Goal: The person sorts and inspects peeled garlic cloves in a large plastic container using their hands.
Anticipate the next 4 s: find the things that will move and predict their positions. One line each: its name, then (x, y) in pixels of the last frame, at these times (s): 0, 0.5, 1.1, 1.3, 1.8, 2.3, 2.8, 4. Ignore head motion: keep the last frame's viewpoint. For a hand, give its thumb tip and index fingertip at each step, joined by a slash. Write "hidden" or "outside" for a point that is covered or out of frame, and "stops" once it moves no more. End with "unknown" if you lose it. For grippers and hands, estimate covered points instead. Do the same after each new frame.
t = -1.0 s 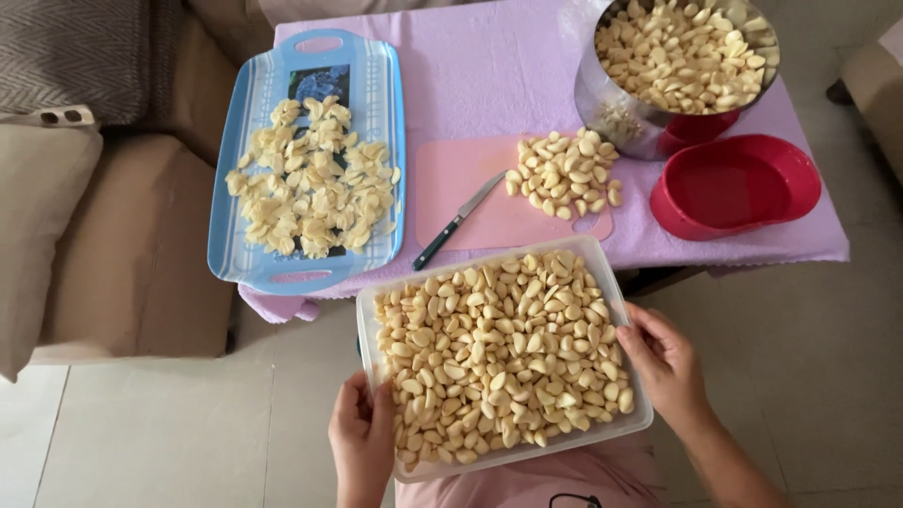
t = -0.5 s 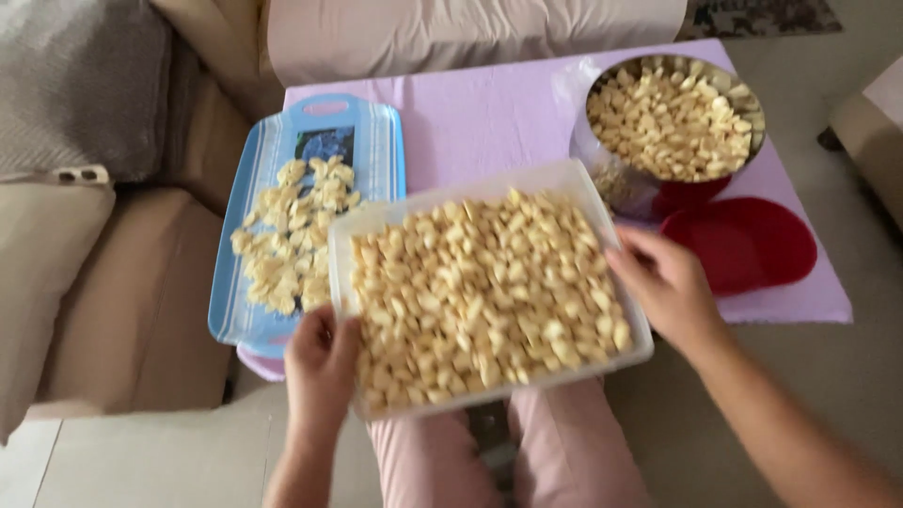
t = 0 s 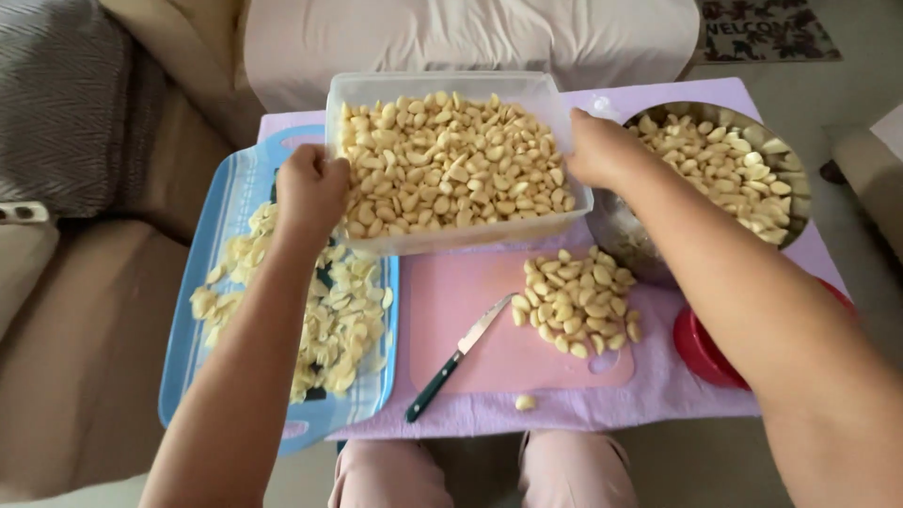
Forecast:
clear plastic container of peeled garlic: (454, 162) (463, 158) (474, 154) (477, 152) (475, 142) (474, 131) (484, 134) (484, 134)
left hand: (338, 169)/(332, 171) (353, 146)/(353, 154) (368, 133)/(368, 138) (393, 158)/(363, 138) (408, 186)/(387, 171) (401, 170)/(381, 130) (734, 335)/(734, 324) (746, 321)/(738, 309)
right hand: (556, 161)/(575, 118) (673, 245)/(680, 241) (714, 325)/(726, 349) (726, 331)/(769, 350) (700, 328)/(711, 315) (755, 329)/(731, 312) (779, 326)/(750, 299) (763, 325)/(750, 319)

